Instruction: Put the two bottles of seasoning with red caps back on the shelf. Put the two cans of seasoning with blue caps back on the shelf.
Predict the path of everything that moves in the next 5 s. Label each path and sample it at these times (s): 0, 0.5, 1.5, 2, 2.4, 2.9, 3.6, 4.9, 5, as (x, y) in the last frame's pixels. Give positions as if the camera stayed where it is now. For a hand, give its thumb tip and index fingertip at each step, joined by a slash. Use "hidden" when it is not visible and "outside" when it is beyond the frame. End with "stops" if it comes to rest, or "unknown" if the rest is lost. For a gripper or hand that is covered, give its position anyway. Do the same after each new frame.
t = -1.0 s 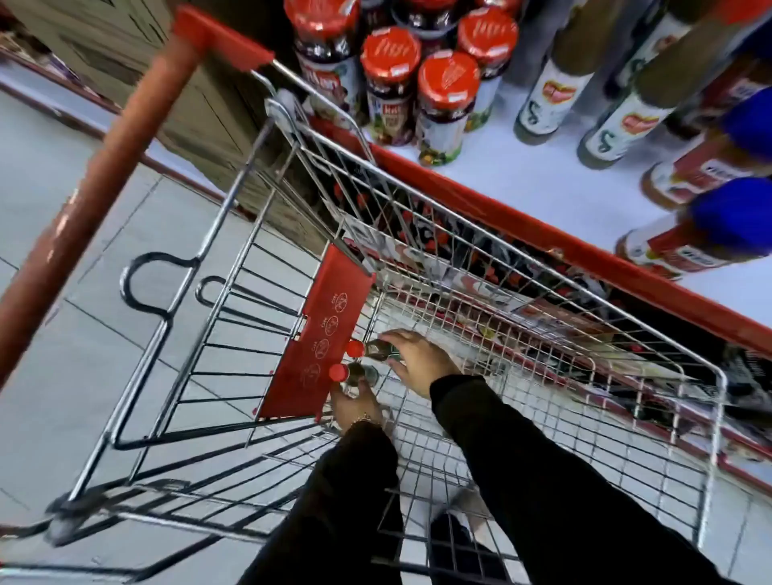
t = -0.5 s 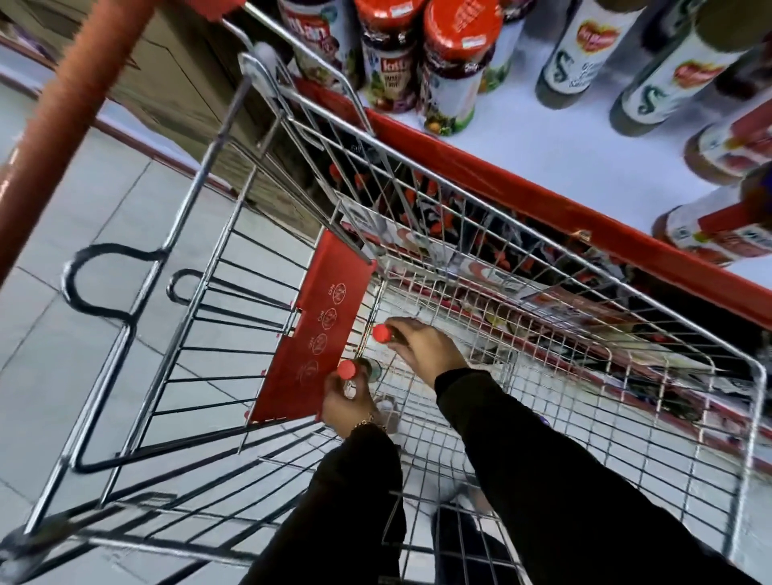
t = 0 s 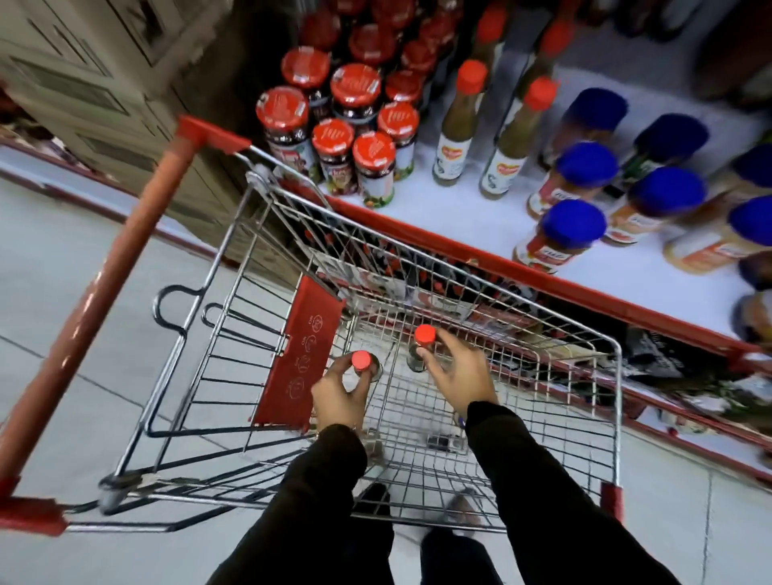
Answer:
green sauce bottle with red cap: (365, 365) (409, 281) (432, 180) (426, 184) stops
green sauce bottle with red cap: (420, 349) (478, 288) (498, 203) stops
dark-labelled jar with blue cap: hidden (475, 422) (475, 422) (475, 422) (475, 422) (474, 422) (490, 404) (642, 264) (642, 264)
orange-labelled jar with blue cap: hidden (507, 453) (507, 453) (507, 453) (507, 453) (506, 448) (557, 447) (738, 294) (738, 292)
left hand: (368, 370)/(357, 358) (424, 279)/(404, 256) (447, 165)/(442, 143) (453, 285)/(429, 238) (469, 403)/(458, 361) (470, 441)/(467, 408) (499, 428)/(481, 395) (658, 292)/(633, 250) (655, 290)/(631, 247)
right hand: (422, 348)/(434, 323) (487, 281)/(503, 262) (509, 195)/(520, 171) (493, 305)/(506, 272) (515, 437)/(530, 402) (510, 470)/(504, 436) (541, 468)/(555, 430) (724, 314)/(756, 281) (727, 313)/(765, 275)

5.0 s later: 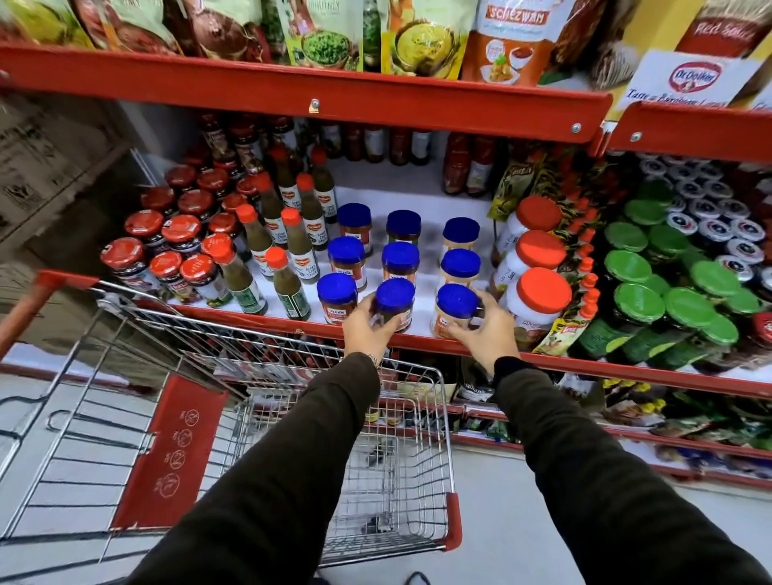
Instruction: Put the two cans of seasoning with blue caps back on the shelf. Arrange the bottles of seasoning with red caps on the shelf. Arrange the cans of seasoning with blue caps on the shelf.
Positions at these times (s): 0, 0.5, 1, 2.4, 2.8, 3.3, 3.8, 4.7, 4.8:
left hand: (401, 321)/(384, 296) (343, 337)/(329, 306) (233, 293)/(195, 260) (237, 268)/(219, 260) (231, 274)/(230, 255) (235, 274)/(225, 257) (233, 277)/(226, 262) (331, 315)/(343, 313) (352, 305)/(362, 306)
right hand: (445, 325)/(462, 296) (391, 324)/(423, 281) (263, 285)/(294, 252) (271, 278)/(278, 260) (268, 280)/(278, 266) (272, 282)/(283, 264) (275, 285)/(286, 266) (395, 289)/(414, 282) (404, 284)/(414, 283)

